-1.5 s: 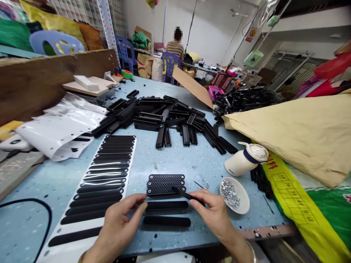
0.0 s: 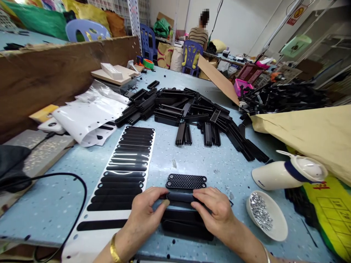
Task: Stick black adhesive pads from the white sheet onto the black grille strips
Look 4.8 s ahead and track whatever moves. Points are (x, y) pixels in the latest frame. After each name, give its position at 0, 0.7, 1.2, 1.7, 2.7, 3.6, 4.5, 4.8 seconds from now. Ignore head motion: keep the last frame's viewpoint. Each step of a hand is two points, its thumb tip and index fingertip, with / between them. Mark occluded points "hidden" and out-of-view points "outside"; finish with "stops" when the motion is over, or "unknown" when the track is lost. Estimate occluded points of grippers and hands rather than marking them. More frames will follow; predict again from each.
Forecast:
black adhesive pad: (182, 197) (180, 197) (181, 195) (182, 196) (187, 196) (185, 197) (189, 201) (189, 201)
black grille strip: (182, 202) (180, 202) (181, 201) (182, 201) (188, 200) (185, 200) (189, 204) (189, 204)
left hand: (166, 198)/(171, 194) (166, 198)/(171, 193) (167, 198)/(172, 195) (168, 198)/(174, 197) (170, 197)/(168, 188) (170, 198)/(171, 192) outside/(140, 262) outside
right hand: (196, 201)/(190, 197) (194, 201)/(188, 200) (193, 200)/(188, 198) (194, 201)/(188, 195) (208, 202)/(204, 195) (205, 190)/(204, 203) outside outside

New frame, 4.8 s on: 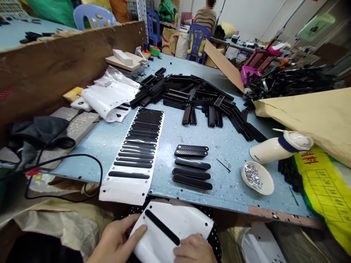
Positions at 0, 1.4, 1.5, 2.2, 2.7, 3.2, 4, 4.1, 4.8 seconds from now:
black adhesive pad: (162, 227) (169, 220) (169, 220) (171, 220) (181, 225) (187, 232) (177, 224) (178, 224) (188, 216)
small white backing sheet: (167, 232) (170, 241) (170, 241) (169, 238) (176, 231) (185, 227) (178, 230) (178, 230) (186, 232)
left hand: (146, 228)/(149, 222) (172, 228)/(170, 238) (172, 228)/(169, 237) (163, 227)/(163, 230) (157, 222)/(156, 216) (182, 258)/(189, 227) unknown
right hand: (175, 260)/outside (171, 227)/(165, 232) (172, 225)/(165, 235) (186, 230)/(180, 215) (209, 236)/(207, 246) (203, 247)/(200, 261) (192, 254)/(178, 245) (189, 251)/(177, 242) (206, 235)/(206, 240)

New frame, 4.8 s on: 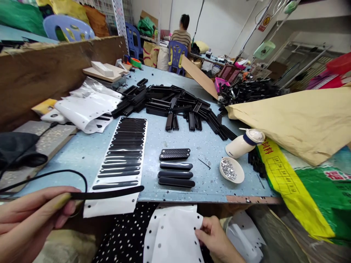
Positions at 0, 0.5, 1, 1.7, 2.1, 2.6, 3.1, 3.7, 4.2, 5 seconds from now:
black adhesive pad: (170, 209) (176, 202) (176, 180) (178, 174) (191, 157) (185, 157) (180, 157) (172, 157) stops
small white backing sheet: (175, 235) (174, 212) (174, 212) (174, 212) (174, 212) hidden hidden hidden hidden hidden
right hand: (193, 232)/(194, 237) (199, 193)/(189, 188) (187, 192)/(183, 182) (190, 181)/(186, 179) (198, 162)/(194, 159) (193, 161)/(189, 160) (193, 159)/(188, 156) (186, 159)/(180, 158) (185, 158)/(179, 159) (184, 160)/(179, 160)

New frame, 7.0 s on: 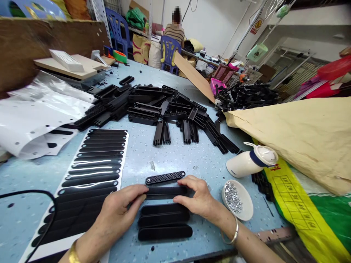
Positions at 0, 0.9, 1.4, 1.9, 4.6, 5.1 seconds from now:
black adhesive pad: (165, 191) (165, 190) (165, 190) (163, 191) (163, 204) (163, 204)
black grille strip: (165, 195) (165, 194) (165, 194) (163, 195) (163, 206) (163, 206)
right hand: (175, 198)/(176, 184) (179, 191)/(181, 189) (181, 186)/(181, 191) (174, 188)/(178, 189) unknown

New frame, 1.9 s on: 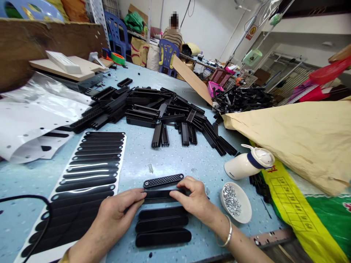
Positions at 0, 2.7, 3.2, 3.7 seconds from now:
black adhesive pad: (162, 195) (162, 209) stops
black grille strip: (162, 199) (162, 211) stops
long white sheet of black pads: (89, 186) (89, 186) (89, 186) (88, 219)

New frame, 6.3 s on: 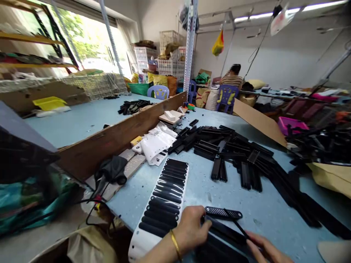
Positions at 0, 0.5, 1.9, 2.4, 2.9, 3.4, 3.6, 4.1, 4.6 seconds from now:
black adhesive pad: (237, 225) hidden (221, 211) stops
left hand: (208, 222)/(208, 225) (207, 217)/(208, 210) (209, 208)/(212, 207) (210, 208)/(213, 207) (210, 209)/(213, 207) (210, 209)/(214, 206) (210, 209)/(214, 206) (210, 209)/(215, 208) (210, 208)/(213, 205)

